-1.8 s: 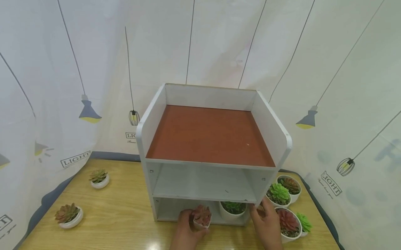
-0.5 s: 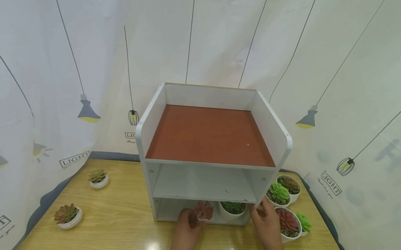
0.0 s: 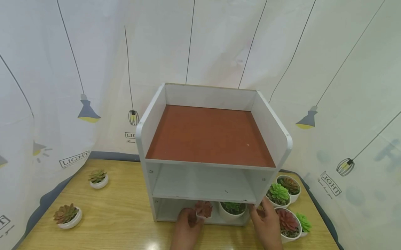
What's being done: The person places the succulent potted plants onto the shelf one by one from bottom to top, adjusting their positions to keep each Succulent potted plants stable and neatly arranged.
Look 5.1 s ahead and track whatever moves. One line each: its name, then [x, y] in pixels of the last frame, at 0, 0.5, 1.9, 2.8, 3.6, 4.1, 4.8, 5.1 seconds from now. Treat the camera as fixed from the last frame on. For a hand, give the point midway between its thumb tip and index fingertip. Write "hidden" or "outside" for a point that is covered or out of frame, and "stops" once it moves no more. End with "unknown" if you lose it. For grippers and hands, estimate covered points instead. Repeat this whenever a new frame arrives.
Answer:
left hand: [200, 212] [200, 212] [190, 210] [164, 206] [123, 197] [99, 198] [75, 203] [71, 208]

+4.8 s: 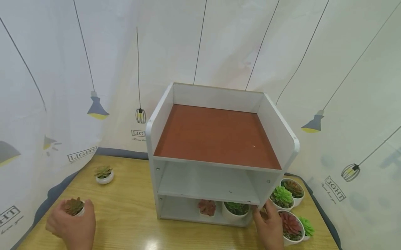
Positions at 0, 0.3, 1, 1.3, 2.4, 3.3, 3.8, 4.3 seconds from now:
red-green succulent in round white pot: [75, 208] [73, 209] [74, 209] [74, 209] [75, 209] [76, 207] [78, 205] [82, 201]
left hand: [82, 197] [77, 202] [81, 204] [84, 204] [85, 205] [86, 203] [89, 200] [92, 197]

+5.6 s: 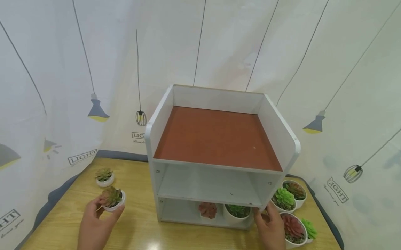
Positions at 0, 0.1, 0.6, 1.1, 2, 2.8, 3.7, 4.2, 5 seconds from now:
red-green succulent in round white pot: [113, 199] [116, 200] [133, 208] [145, 215] [161, 222] [170, 223] [176, 219] [179, 218] [180, 216]
left hand: [120, 195] [124, 197] [140, 204] [151, 209] [166, 218] [175, 219] [180, 217] [181, 216] [182, 213]

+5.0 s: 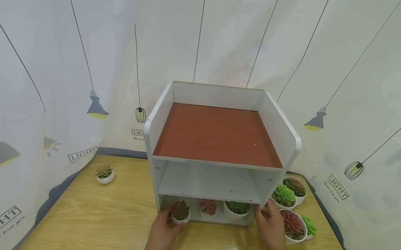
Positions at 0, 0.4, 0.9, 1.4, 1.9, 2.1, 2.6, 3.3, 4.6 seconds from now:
left hand: [182, 210] [181, 210] [181, 209] [180, 208] [179, 211] [179, 212] [179, 210] [166, 198] [119, 173]

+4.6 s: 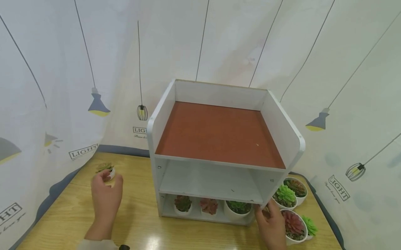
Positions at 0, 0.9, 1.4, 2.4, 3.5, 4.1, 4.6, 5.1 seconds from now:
yellow-green succulent in round white pot: [106, 171] [105, 171] [105, 171] [105, 171] [107, 174] [114, 174] [119, 174] [120, 173]
left hand: [119, 171] [107, 170] [108, 171] [111, 170] [114, 171] [122, 170] [125, 171] [127, 171]

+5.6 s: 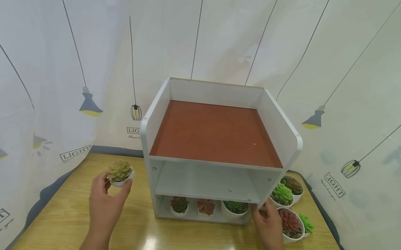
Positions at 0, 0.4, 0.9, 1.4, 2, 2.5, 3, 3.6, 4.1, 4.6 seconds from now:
yellow-green succulent in round white pot: [120, 174] [124, 175] [129, 180] [139, 184] [152, 188] [166, 190] [178, 188] [202, 183] [217, 181] [229, 184]
left hand: [128, 172] [131, 173] [137, 177] [146, 181] [159, 187] [172, 189] [184, 188] [205, 185] [218, 180] [229, 183]

